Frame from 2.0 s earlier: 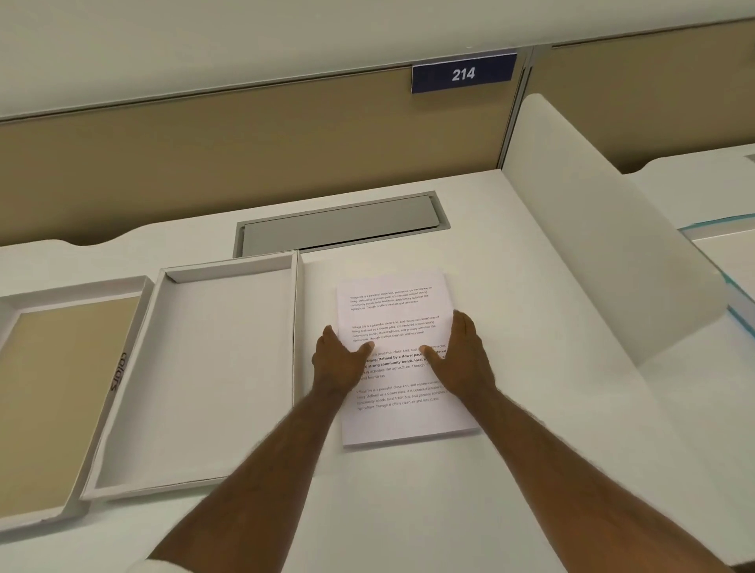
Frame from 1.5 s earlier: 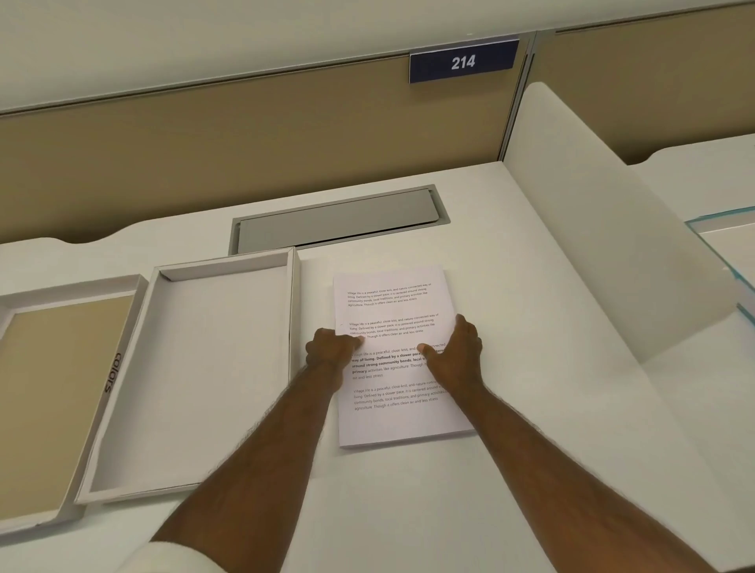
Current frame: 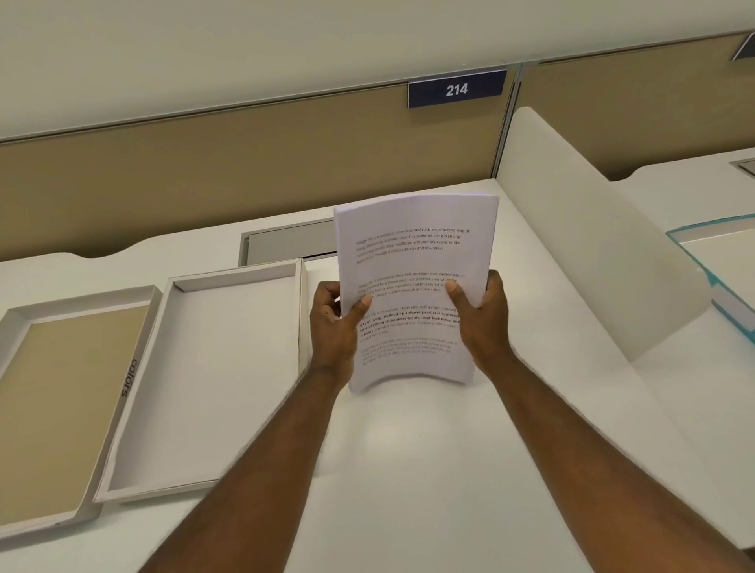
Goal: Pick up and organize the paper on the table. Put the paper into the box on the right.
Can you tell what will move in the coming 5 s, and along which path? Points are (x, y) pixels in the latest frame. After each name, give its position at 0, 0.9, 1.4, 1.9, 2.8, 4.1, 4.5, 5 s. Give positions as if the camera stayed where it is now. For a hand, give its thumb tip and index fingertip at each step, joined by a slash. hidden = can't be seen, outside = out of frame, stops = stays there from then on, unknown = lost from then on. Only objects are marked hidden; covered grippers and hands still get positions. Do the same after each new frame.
stack of printed white paper: (412, 298) (407, 310) (408, 300) (407, 307) (285, 297) (222, 365) stops
left hand: (370, 299)/(354, 294) (364, 299)/(341, 278) (359, 325)/(348, 314) (365, 317)/(343, 296) (231, 308)/(215, 293) (181, 369)/(174, 361) (187, 382)/(163, 356) (186, 386)/(175, 360)
right hand: (449, 284)/(464, 279) (453, 307)/(475, 279) (457, 314)/(462, 306) (450, 324)/(466, 300) (330, 290)/(335, 276) (257, 358)/(267, 351) (254, 362)/(271, 354) (248, 370)/(266, 354)

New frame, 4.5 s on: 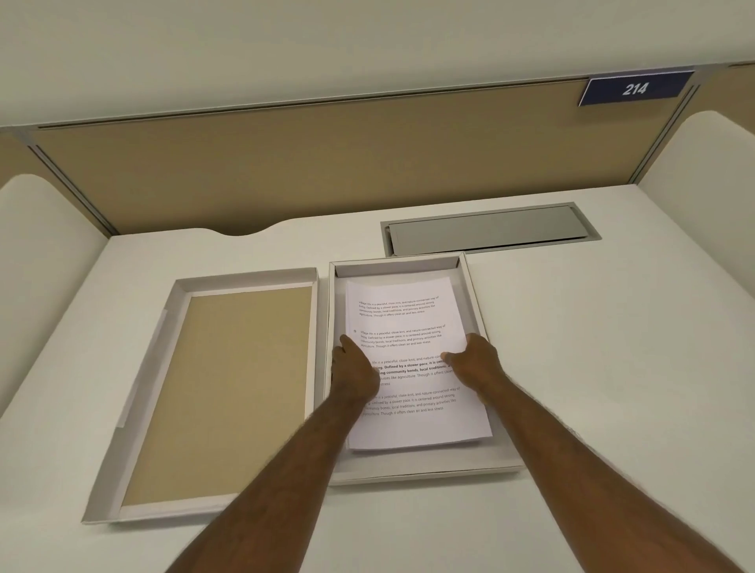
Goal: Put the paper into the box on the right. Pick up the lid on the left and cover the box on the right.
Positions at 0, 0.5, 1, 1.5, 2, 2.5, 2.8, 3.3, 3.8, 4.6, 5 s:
left hand: (372, 368)/(341, 340) (371, 373)/(354, 345) (373, 374)/(358, 345) (387, 318)/(362, 283) (386, 310)/(362, 283) (392, 317)/(355, 283) (388, 342)/(349, 318) (391, 342)/(363, 315) (369, 364)/(342, 324) (169, 416)/(138, 379) (140, 429)/(120, 397)
right hand: (446, 354)/(455, 347) (440, 362)/(452, 346) (434, 365)/(450, 340) (421, 438)/(441, 338) (429, 455)/(450, 345) (414, 411)/(455, 331) (425, 350)/(465, 324) (424, 352)/(455, 316) (401, 362)/(414, 310) (281, 372)/(301, 330) (298, 376)/(306, 342)

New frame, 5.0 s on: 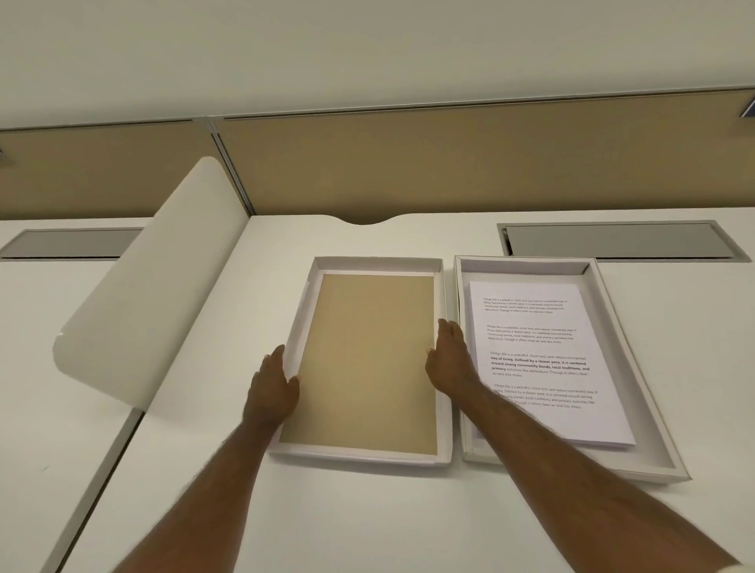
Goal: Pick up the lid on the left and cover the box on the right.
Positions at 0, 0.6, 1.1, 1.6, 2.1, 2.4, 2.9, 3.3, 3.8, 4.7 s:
green and white box lid: (367, 357) (357, 338) (420, 246) (540, 210) (670, 157) (726, 142) (717, 154) (588, 238) (545, 280) (548, 344)
left hand: (294, 379)/(278, 349) (261, 363)/(271, 334) (327, 294)/(323, 232) (477, 266)/(433, 214) (649, 250)/(584, 219) (754, 306)/(665, 219) (522, 235)/(464, 223) (483, 256)/(476, 249) (470, 282)/(465, 275) (471, 331)/(456, 316)
right hand: (436, 354)/(441, 325) (443, 350)/(439, 321) (545, 283)/(539, 230) (614, 212)/(627, 184) (586, 189)/(614, 171) (693, 170)/(732, 157) outside (719, 230)/(684, 217) (625, 262)/(620, 261) (620, 319)/(617, 300)

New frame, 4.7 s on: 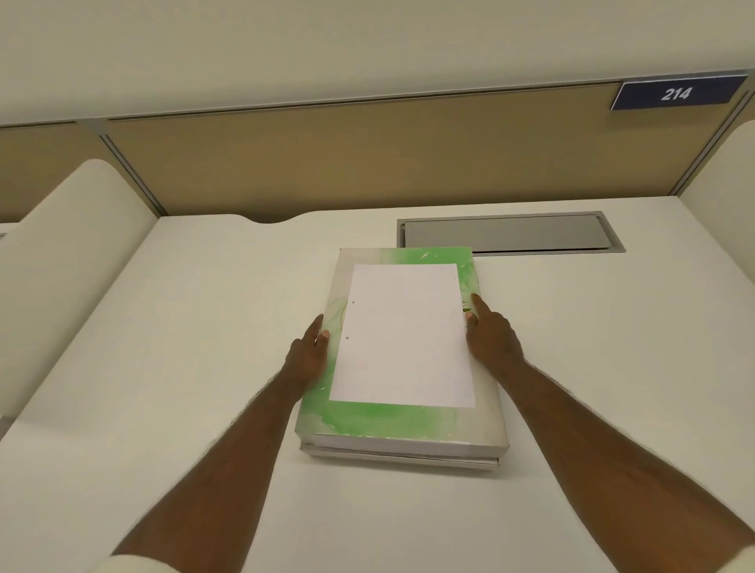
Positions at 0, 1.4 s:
left hand: (324, 331)/(320, 316) (344, 354)/(328, 326)
right hand: (471, 314)/(476, 296) (462, 332)/(465, 307)

